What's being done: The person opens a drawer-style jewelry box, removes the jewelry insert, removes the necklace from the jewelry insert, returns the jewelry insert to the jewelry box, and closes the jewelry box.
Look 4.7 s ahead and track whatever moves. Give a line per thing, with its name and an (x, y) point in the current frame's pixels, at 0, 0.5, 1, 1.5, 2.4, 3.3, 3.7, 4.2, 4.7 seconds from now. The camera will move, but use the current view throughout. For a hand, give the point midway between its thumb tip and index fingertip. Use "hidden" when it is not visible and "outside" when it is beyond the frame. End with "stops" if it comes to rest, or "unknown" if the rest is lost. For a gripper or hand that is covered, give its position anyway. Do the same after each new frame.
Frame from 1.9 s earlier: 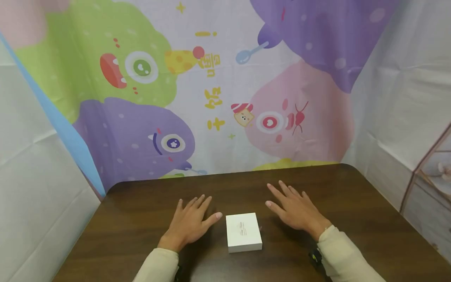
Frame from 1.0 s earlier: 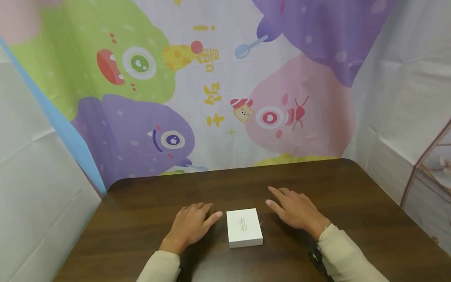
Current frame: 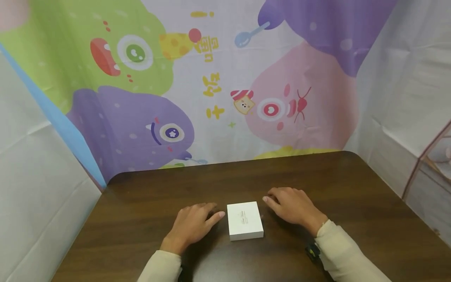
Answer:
left hand: (219, 206) (222, 209) (224, 210) (226, 209) (226, 211) (231, 213) stops
right hand: (261, 195) (261, 200) (259, 203) (257, 205) (256, 210) (256, 211) (257, 213) (260, 214) (263, 214)

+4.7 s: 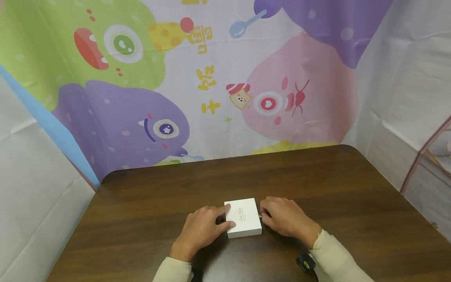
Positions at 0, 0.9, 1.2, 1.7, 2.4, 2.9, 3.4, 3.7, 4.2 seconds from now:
right hand: (261, 211) (264, 212) (265, 212) (269, 211) (269, 210) (270, 210) (271, 209) stops

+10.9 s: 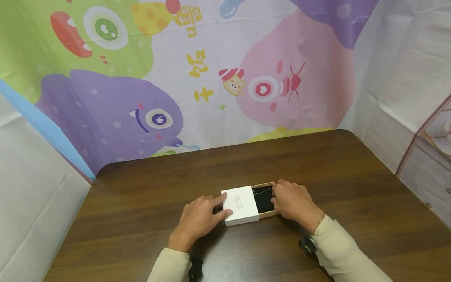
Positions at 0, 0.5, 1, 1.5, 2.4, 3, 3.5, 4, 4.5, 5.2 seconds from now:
black jewelry insert with necklace: (264, 200) (264, 200) (264, 199) (264, 198) (266, 196) (268, 195) (266, 193) (265, 190) (264, 188) (261, 184)
right hand: (270, 198) (270, 195) (268, 191) (269, 190) (276, 187) (277, 185) (275, 184) (273, 182) (271, 181) (267, 180)

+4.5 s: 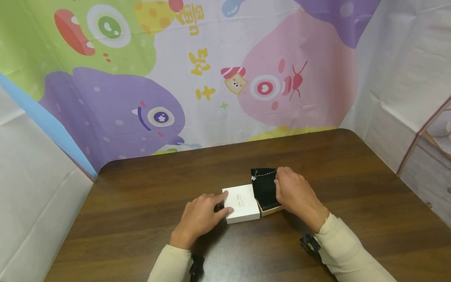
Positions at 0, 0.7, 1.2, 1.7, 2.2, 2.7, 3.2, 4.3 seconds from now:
black jewelry insert with necklace: (265, 186) (262, 182) (261, 179) (260, 178) (262, 175) (260, 176) (259, 173) (256, 177)
right hand: (273, 180) (268, 178) (268, 171) (266, 169) (268, 167) (266, 170) (267, 170) (265, 175)

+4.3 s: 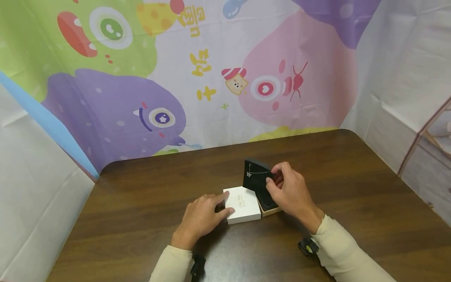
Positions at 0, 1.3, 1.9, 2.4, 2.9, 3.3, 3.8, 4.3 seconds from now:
black jewelry insert with necklace: (257, 177) (251, 186) (246, 190) (243, 195) (241, 197) stops
left hand: (229, 198) (224, 189) (226, 188) (230, 191) stops
right hand: (266, 175) (260, 182) (256, 186) (253, 190) (249, 193) (248, 194) (247, 196) (245, 197)

